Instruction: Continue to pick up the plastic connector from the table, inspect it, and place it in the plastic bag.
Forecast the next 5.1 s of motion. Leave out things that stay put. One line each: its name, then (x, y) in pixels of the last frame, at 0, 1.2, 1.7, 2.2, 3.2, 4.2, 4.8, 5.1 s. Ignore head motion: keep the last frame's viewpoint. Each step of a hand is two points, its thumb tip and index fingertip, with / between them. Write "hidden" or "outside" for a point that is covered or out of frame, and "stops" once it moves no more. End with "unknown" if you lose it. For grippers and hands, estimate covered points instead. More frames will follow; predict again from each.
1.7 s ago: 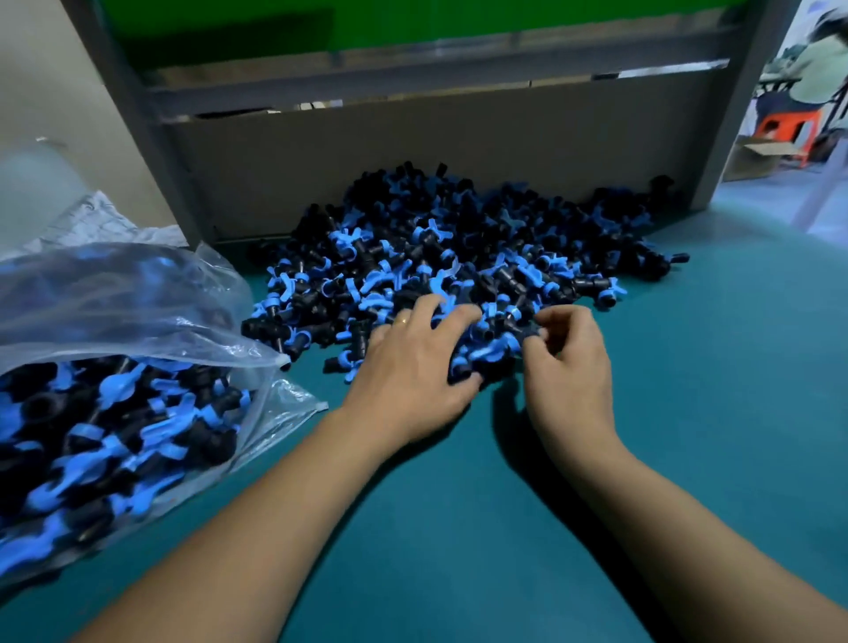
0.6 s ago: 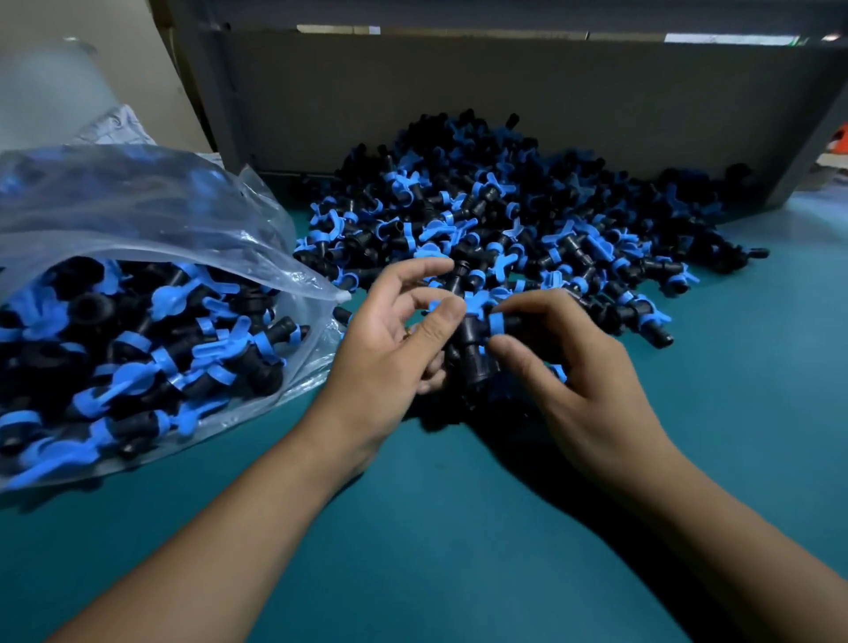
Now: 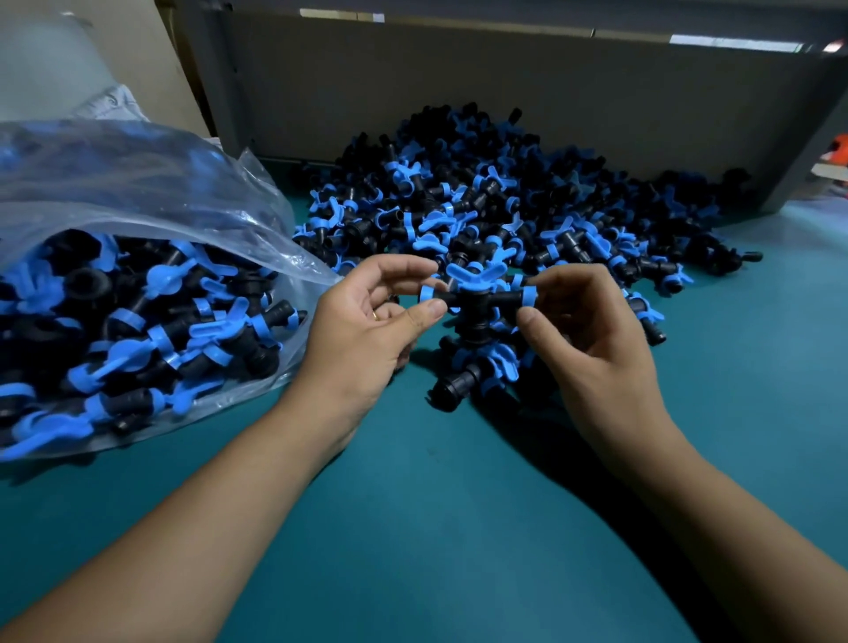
black and blue valve connector: (476, 302) hidden hidden hidden (98, 264) stops
black and blue valve connector: hidden hidden hidden hidden hidden (529, 333) (484, 301) (470, 288)

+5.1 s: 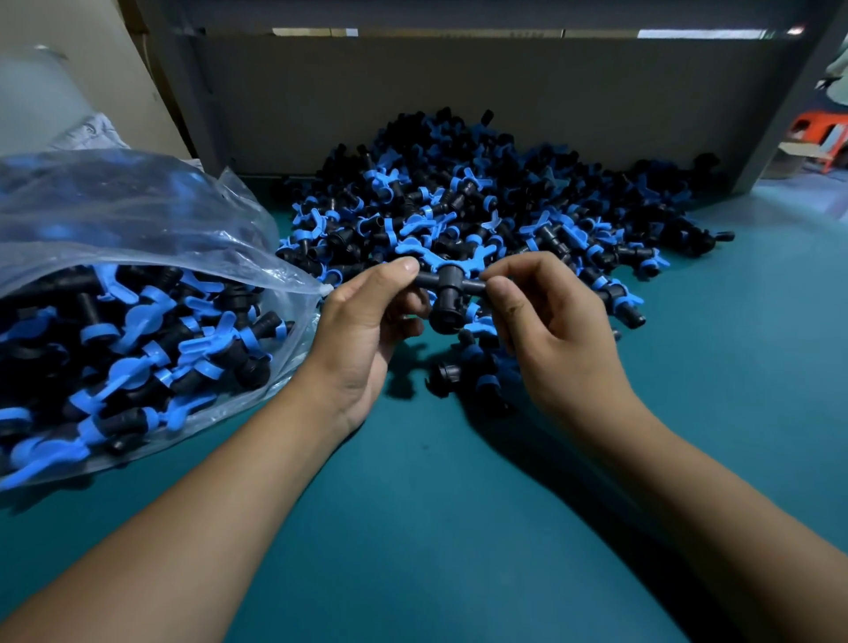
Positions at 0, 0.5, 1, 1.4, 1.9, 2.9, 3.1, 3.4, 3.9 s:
black and blue valve connector: (449, 285) (465, 306) (330, 414) (141, 302) (201, 258) (199, 287) stops
black and blue valve connector: hidden hidden hidden hidden hidden hidden (448, 355) (460, 321) (461, 316)
left hand: (422, 270)/(424, 290) (434, 291)/(429, 314) (313, 445)/(272, 482) (109, 321)/(85, 376) (204, 280)/(165, 290) (371, 297)/(374, 297) (400, 344)/(433, 299) (456, 358)/(451, 329) (426, 342)/(431, 331)
right hand: (495, 283)/(487, 289) (511, 285)/(501, 299) (449, 343)/(438, 331) (475, 326)/(457, 327) (489, 314)/(476, 321) (422, 387)/(440, 345) (452, 370)/(459, 338) (472, 325)/(480, 334) (501, 297)/(498, 307)

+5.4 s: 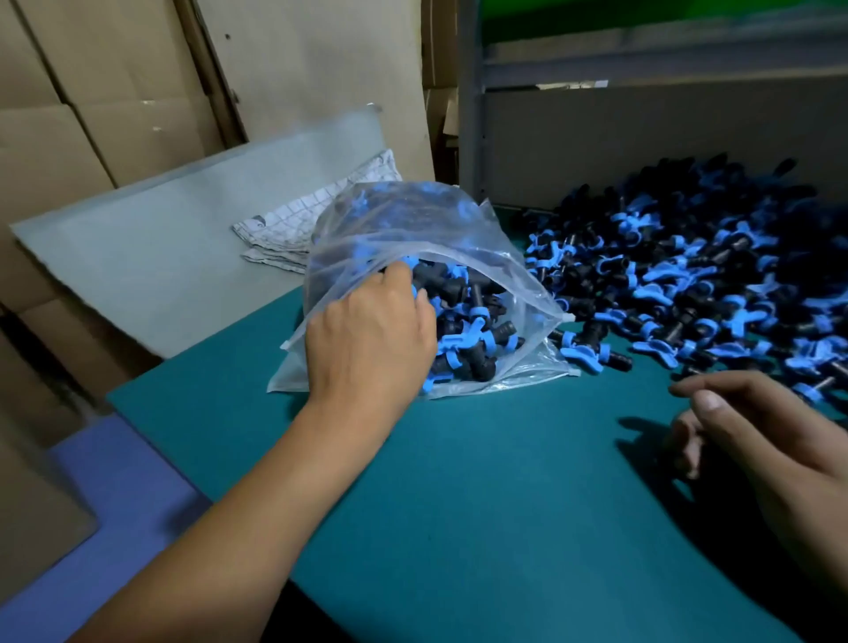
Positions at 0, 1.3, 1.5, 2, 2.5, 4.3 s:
black and blue valve connector: (588, 349) (586, 341) (605, 341) (667, 343) (681, 360) (611, 458)

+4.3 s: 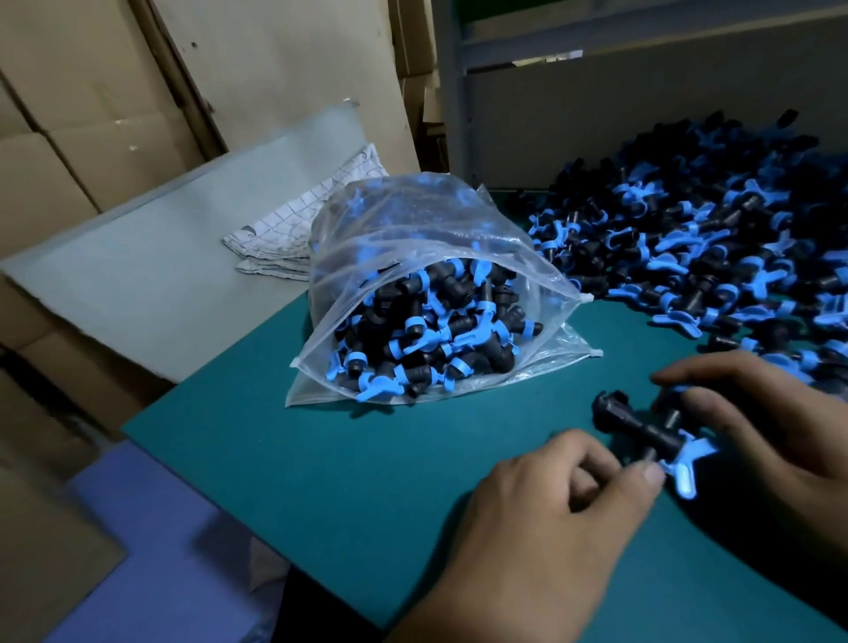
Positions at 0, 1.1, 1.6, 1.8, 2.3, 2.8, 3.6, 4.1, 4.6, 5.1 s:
black and blue valve connector: (659, 440) (432, 267) (423, 243) (425, 244) hidden hidden hidden hidden hidden hidden
black and blue valve connector: hidden (784, 354) (784, 354) (784, 354) (784, 354) (742, 364) (715, 379) (744, 345) (764, 358) (747, 333)
left hand: (674, 479)/(628, 479) (427, 266)/(415, 312) (451, 247)/(413, 267) (444, 258)/(409, 252) (674, 337)/(671, 325) (724, 379)/(716, 349) (690, 387)/(694, 371) (709, 352)/(701, 361) (715, 337)/(688, 388) (701, 352)/(699, 328)
right hand: (689, 377)/(656, 360) (697, 388)/(658, 385) (689, 396)/(662, 402) (696, 393)/(671, 403) (796, 370)/(821, 352) (766, 368)/(753, 357) (772, 403)/(730, 365) (813, 362)/(811, 356) outside (806, 380)/(835, 336)

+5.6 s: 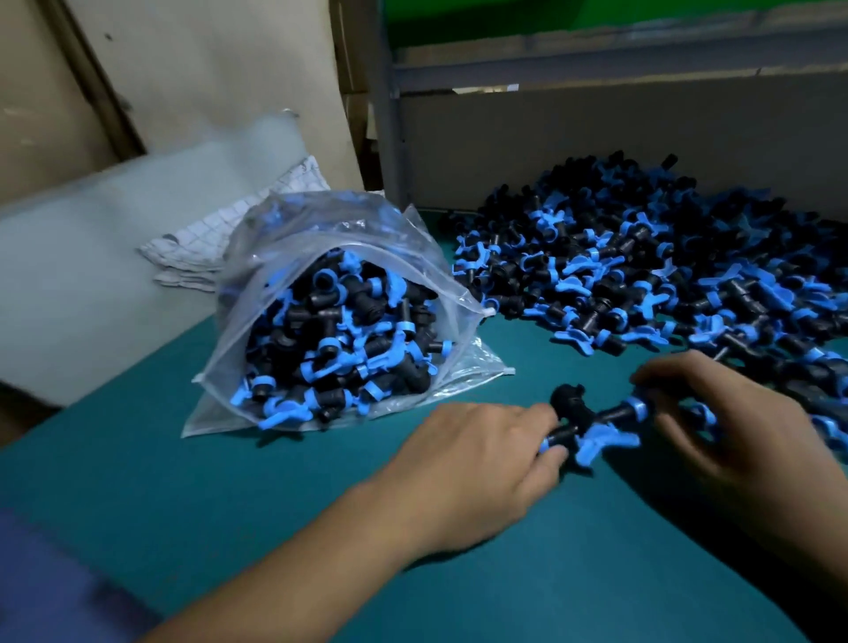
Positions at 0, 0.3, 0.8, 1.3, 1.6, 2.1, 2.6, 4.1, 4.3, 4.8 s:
black and blue valve connector: (592, 426) (356, 366) (295, 299) (315, 288) (324, 293) stops
black and blue valve connector: hidden hidden hidden hidden hidden (608, 394) (607, 363) (498, 406) (355, 331) (360, 242)
left hand: (563, 441)/(536, 442) (347, 415)/(344, 405) (272, 318)/(260, 345) (303, 279)/(286, 296) (345, 337)/(285, 322) (611, 409)/(604, 366) (604, 367)/(590, 360) (490, 448)/(477, 461) (357, 362)/(382, 387) (353, 244)/(357, 288)
right hand: (648, 396)/(636, 386) (635, 405)/(623, 394) (627, 420)/(616, 397) (691, 364)/(676, 358) (681, 397)/(758, 408) (664, 406)/(647, 367) (633, 380)/(637, 376) (613, 400)/(602, 370) (630, 380)/(614, 355) (697, 364)/(663, 338)

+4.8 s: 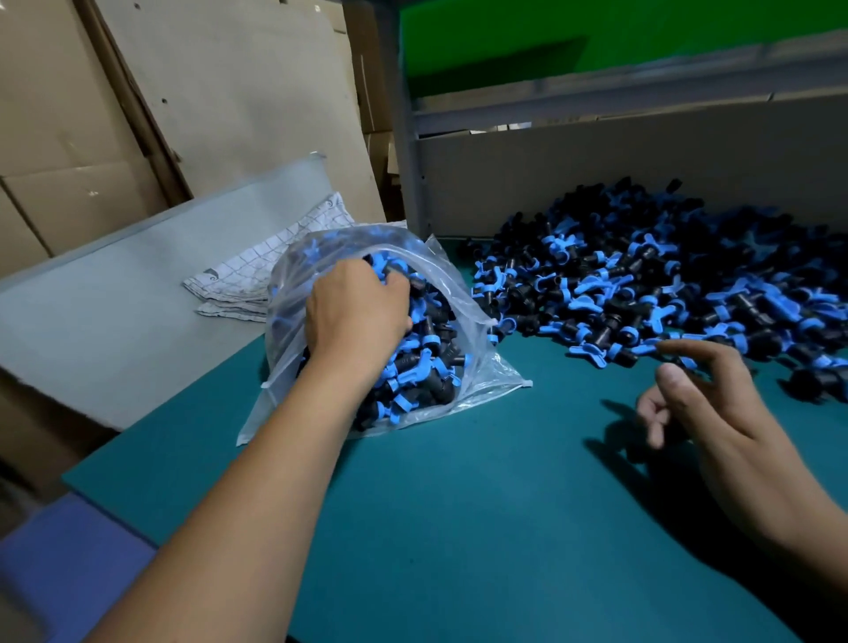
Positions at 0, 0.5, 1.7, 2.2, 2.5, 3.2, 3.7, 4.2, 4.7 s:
black and blue valve connector: hidden hidden (626, 387) (627, 383) (626, 387) (573, 405) (401, 326) (432, 314) (429, 314)
left hand: (384, 273)/(387, 310) (404, 277)/(371, 322) (603, 394)/(595, 369) (588, 393)/(593, 373) (586, 405)/(587, 381) (543, 420)/(528, 423) (373, 338)/(373, 318) (410, 323)/(397, 314) (386, 317)/(380, 308)
right hand: (685, 365)/(660, 346) (665, 373)/(648, 363) (631, 399)/(652, 389) (665, 393)/(689, 368) (661, 407)/(681, 363) (639, 415)/(639, 378) (625, 413)/(622, 405) (629, 406)/(627, 398) (625, 413)/(629, 394)

